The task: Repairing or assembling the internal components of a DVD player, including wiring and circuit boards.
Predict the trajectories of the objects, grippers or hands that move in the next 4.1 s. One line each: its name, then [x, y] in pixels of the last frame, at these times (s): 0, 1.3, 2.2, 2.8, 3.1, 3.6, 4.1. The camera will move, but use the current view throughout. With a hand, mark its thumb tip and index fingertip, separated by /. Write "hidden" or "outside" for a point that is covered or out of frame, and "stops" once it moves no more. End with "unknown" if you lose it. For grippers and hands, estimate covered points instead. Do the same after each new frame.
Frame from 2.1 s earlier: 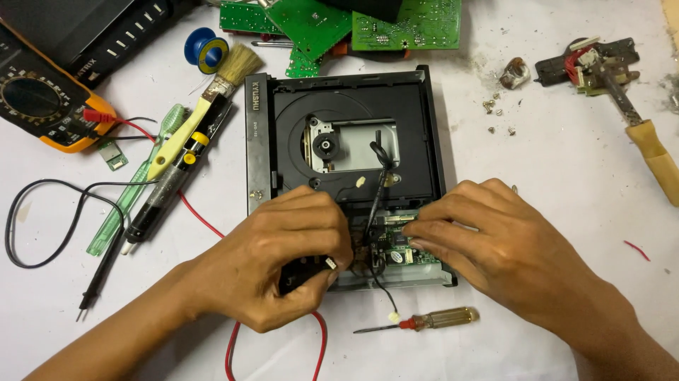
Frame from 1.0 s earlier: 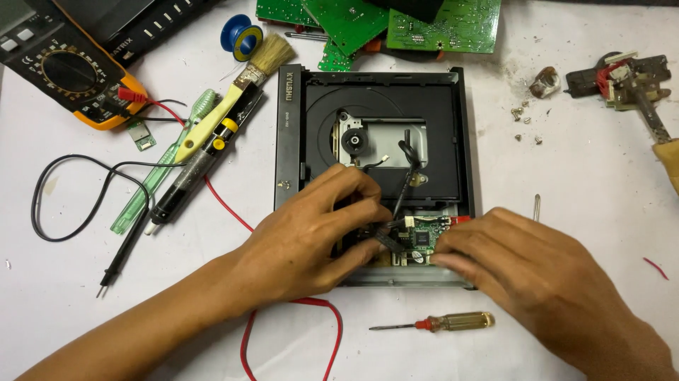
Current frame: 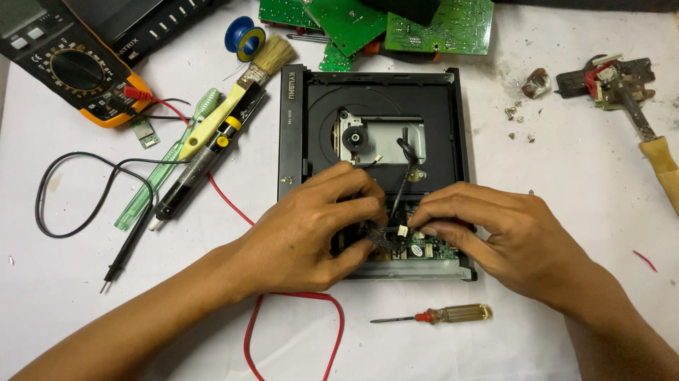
right hand: [430, 234]/[413, 222] [416, 237]/[408, 218] [416, 234]/[407, 226] [415, 239]/[404, 224] stops

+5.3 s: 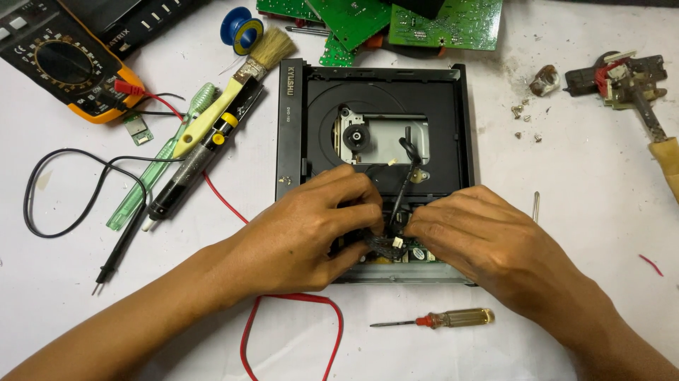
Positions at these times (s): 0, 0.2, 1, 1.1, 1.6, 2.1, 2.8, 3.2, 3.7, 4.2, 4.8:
right hand: [419, 243]/[406, 230] [418, 245]/[405, 230] [417, 244]/[406, 229] [421, 242]/[408, 230] [417, 244]/[407, 229] [416, 245]/[407, 230] [431, 243]/[409, 228] [419, 243]/[408, 227] [421, 231]/[412, 218] stops

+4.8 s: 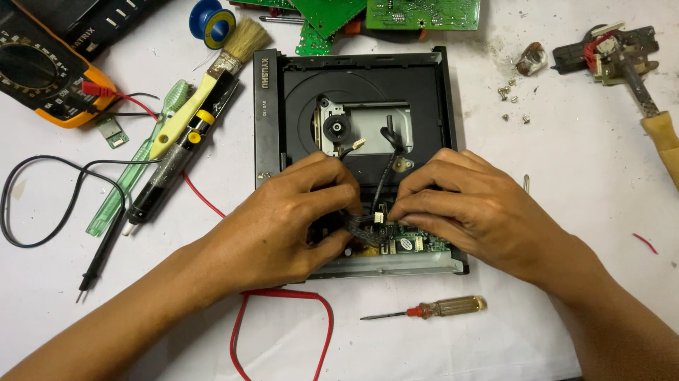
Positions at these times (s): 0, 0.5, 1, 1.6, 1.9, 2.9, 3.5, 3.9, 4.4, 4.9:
black ribbon cable with wide white plug: [365, 230] [365, 230] [365, 230] [353, 206] [357, 206] [379, 224] [391, 234] [387, 226] stops
flat black cable with narrow white plug: [346, 152] [346, 151] [346, 151] [343, 166] stops
left hand: [351, 226]/[352, 218] [350, 225]/[353, 219] [353, 228]/[353, 217] [354, 216]/[351, 212] [358, 219]/[353, 212] [363, 249]/[365, 248] [364, 253]/[377, 246] [368, 239]/[359, 239] [360, 241]/[350, 246] [353, 239]/[345, 246]
right hand: [403, 223]/[392, 210] [400, 222]/[392, 212] [399, 221]/[394, 213] [414, 269]/[406, 250] [381, 222]/[380, 187] [401, 229]/[396, 212] [414, 237]/[404, 219] [404, 225]/[396, 206] [403, 219]/[393, 205] [401, 225]/[394, 207]

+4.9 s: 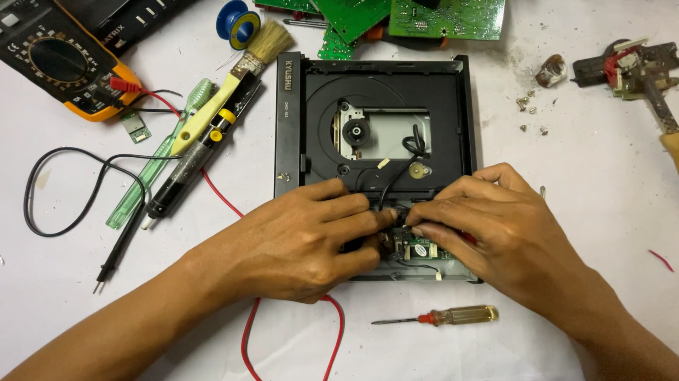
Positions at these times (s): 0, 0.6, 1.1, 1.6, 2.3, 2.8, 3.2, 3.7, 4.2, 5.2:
thin black wire with small white plug: [415, 266] [415, 266] [415, 266] [415, 266] [415, 266] [415, 266] [415, 266] [415, 266] [392, 263] [400, 266]
left hand: [371, 245]/[362, 251] [368, 244]/[363, 251] [371, 245]/[362, 251] [370, 246]/[364, 251] [372, 246]/[365, 251] [371, 245]/[362, 251] [372, 244]/[368, 249] [384, 244]/[386, 228] [306, 135]/[320, 111] [367, 196]/[372, 161]
right hand: [417, 232]/[411, 214] [416, 243]/[415, 222] [413, 236]/[415, 220] [414, 235]/[417, 224] [414, 239]/[416, 227] [421, 243]/[411, 226] [422, 240]/[415, 225] [434, 234]/[426, 213] [417, 276]/[417, 258] [419, 273]/[421, 253]

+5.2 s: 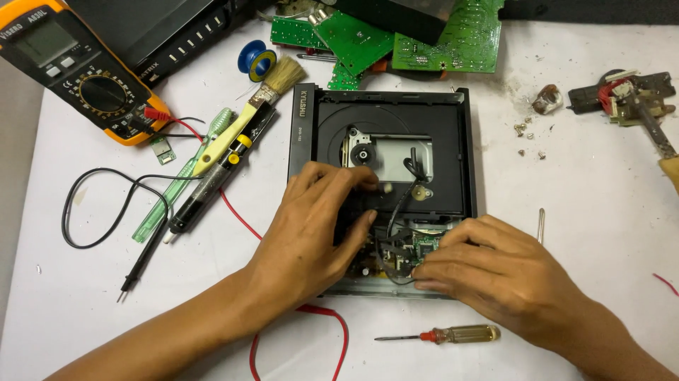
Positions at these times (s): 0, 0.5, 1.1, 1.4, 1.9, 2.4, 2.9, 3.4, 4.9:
thin black wire with small white plug: [399, 282] [418, 279] stops
black ribbon cable with wide white plug: [397, 246] [397, 246] [397, 246] [397, 246] [397, 246] [397, 246] [397, 246] [397, 246] [429, 247]
flat black cable with narrow white plug: [371, 195] [419, 227] [433, 235] [437, 231] [432, 232] [435, 218] [438, 206] [398, 187] [403, 230]
left hand: [370, 215]/[374, 183] [409, 231]/[412, 224] [418, 241]/[422, 234] [412, 235]/[412, 241] [416, 239]/[416, 242] [377, 206]/[393, 198] [391, 228]/[391, 225] [387, 232]/[389, 231] [415, 290]/[411, 279]
right hand: [418, 289]/[420, 269] [416, 266]/[433, 234] [446, 259]/[453, 235] [452, 258]/[453, 232] [432, 263]/[433, 224] [469, 211]/[473, 203] [476, 186]/[478, 185] [408, 142]/[408, 138] [456, 266]/[445, 252]

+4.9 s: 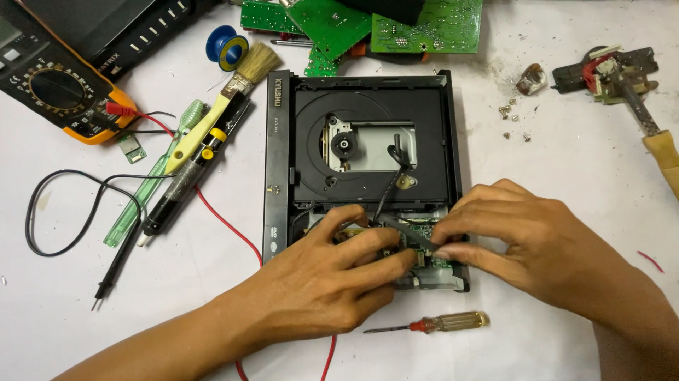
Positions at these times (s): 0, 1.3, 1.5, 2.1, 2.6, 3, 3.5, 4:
black ribbon cable with wide white plug: [417, 238] [402, 243] [403, 243] [396, 248] [390, 252] [385, 255] hidden hidden
flat black cable with narrow white plug: [388, 222] [390, 219] [390, 220] [407, 205] [398, 205] [396, 205] [399, 207] [402, 207]
left hand: [404, 284]/[400, 272] [387, 268]/[372, 274] [383, 268]/[373, 276] [399, 266]/[390, 268] [392, 268]/[391, 269] [369, 262]/[394, 277] [394, 270]/[403, 265] [395, 270]/[404, 265]
right hand: [445, 256]/[434, 242] [415, 266]/[405, 239] [416, 267]/[404, 241] [442, 206]/[435, 186] [423, 224]/[422, 207] [419, 226]/[419, 210] [420, 226]/[417, 212] [423, 232]/[420, 210]

